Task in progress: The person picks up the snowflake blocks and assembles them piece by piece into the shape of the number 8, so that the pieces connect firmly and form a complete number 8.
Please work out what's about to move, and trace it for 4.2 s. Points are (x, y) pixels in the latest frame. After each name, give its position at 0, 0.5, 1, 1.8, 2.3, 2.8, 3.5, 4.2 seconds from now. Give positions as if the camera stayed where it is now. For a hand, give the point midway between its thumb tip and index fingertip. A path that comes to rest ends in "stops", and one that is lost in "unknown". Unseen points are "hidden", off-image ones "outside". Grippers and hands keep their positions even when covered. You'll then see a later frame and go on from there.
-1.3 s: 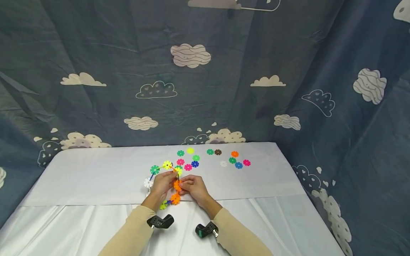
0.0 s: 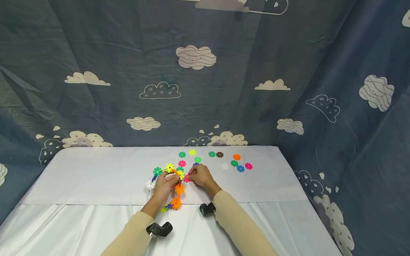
pink snowflake block: (186, 178) (187, 178) (186, 169) (179, 169) stops
left hand: (183, 173) (184, 173) (185, 173) (186, 174) (185, 175) (184, 175) (186, 177) (179, 187)
right hand: (194, 176) (193, 178) (192, 164) (186, 166) (188, 170) stops

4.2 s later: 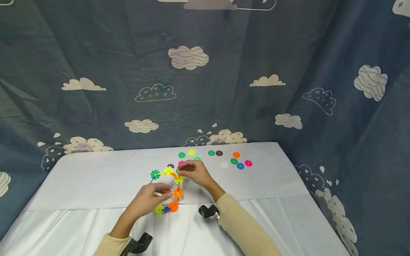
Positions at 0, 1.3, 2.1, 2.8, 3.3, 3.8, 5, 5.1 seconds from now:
multicolored snowflake block ring assembly: (164, 191) (161, 191) (160, 192) (160, 193) (160, 193) (163, 192) (177, 200) (177, 200)
green snowflake block: hidden (180, 170) (179, 160) (172, 168) (170, 169) (170, 166) (167, 173) (167, 173)
left hand: (178, 187) (182, 174) (180, 178) (181, 178) (182, 179) (182, 175) (177, 177) (174, 175)
right hand: (184, 169) (185, 170) (186, 158) (178, 164) (178, 166) (178, 163) (176, 169) (175, 169)

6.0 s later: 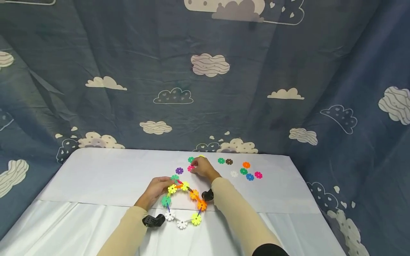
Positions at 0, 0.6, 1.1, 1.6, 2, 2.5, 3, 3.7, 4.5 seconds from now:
multicolored snowflake block ring assembly: (184, 205) (184, 205) (183, 205) (183, 205) (183, 204) (184, 206) (184, 205) (190, 203) (193, 202)
pink snowflake block: (190, 169) (183, 167) (177, 173) (176, 173) (174, 174) (175, 175) (174, 175) (170, 175) (170, 176)
right hand: (197, 168) (187, 164) (180, 168) (180, 168) (179, 169) (179, 171) (179, 171) (208, 168) (207, 167)

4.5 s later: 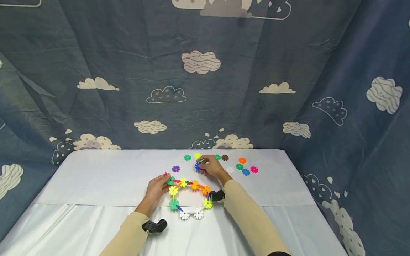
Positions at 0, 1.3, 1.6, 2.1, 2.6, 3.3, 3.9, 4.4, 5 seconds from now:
multicolored snowflake block ring assembly: (190, 199) (191, 197) (192, 197) (192, 197) (192, 199) (196, 198) stops
pink snowflake block: (177, 181) (181, 177) (182, 177) (182, 178) (183, 179) (185, 182) (185, 185) stops
green snowflake block: (171, 181) (176, 175) (178, 174) (178, 175) (178, 176) (178, 182) (178, 186) stops
pink snowflake block: (166, 174) (172, 168) (173, 167) (174, 168) (174, 169) (173, 176) (174, 182) stops
dark blue snowflake block: (198, 167) (169, 161) (169, 161) (170, 162) (171, 164) (169, 173) (169, 179) stops
right hand: (203, 164) (174, 157) (175, 157) (175, 158) (177, 161) (176, 169) (182, 167) (182, 168) (176, 168)

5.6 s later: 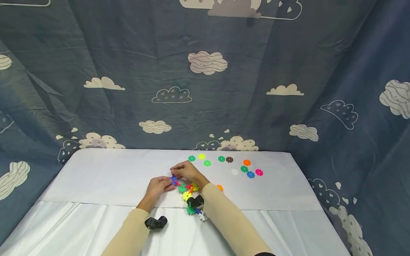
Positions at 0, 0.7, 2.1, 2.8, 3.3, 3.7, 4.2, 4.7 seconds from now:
light green snowflake block: (208, 163) (208, 163) (207, 164) (190, 164) (176, 172) (174, 172) (173, 173) (172, 175)
right hand: (178, 170) (179, 172) (211, 159) (196, 162) (182, 168) (181, 168) (180, 170) (179, 172)

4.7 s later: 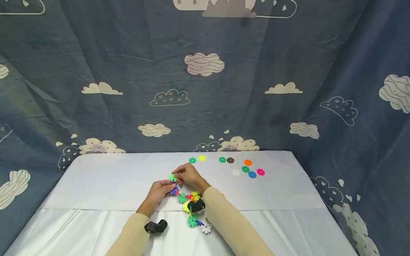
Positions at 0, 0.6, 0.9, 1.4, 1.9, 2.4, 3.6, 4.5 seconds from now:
multicolored snowflake block ring assembly: (204, 210) (208, 212) (208, 212) (208, 211) (208, 212) (208, 212) (207, 211) (208, 196)
purple snowflake block: (174, 185) (173, 187) (172, 186) (173, 187) (173, 187) (173, 187) (171, 188) (166, 190)
light green snowflake block: (173, 178) (173, 180) (173, 180) (173, 180) (173, 180) (174, 180) (170, 182) (163, 185)
white snowflake block: (236, 172) (236, 172) (236, 172) (224, 172) (184, 173) (178, 175) (172, 176) (163, 179)
left hand: (180, 182) (179, 181) (179, 180) (179, 180) (179, 180) (179, 180) (176, 181) (168, 183)
right hand: (179, 174) (218, 167) (241, 170) (228, 169) (189, 171) (184, 173) (190, 170) (200, 161)

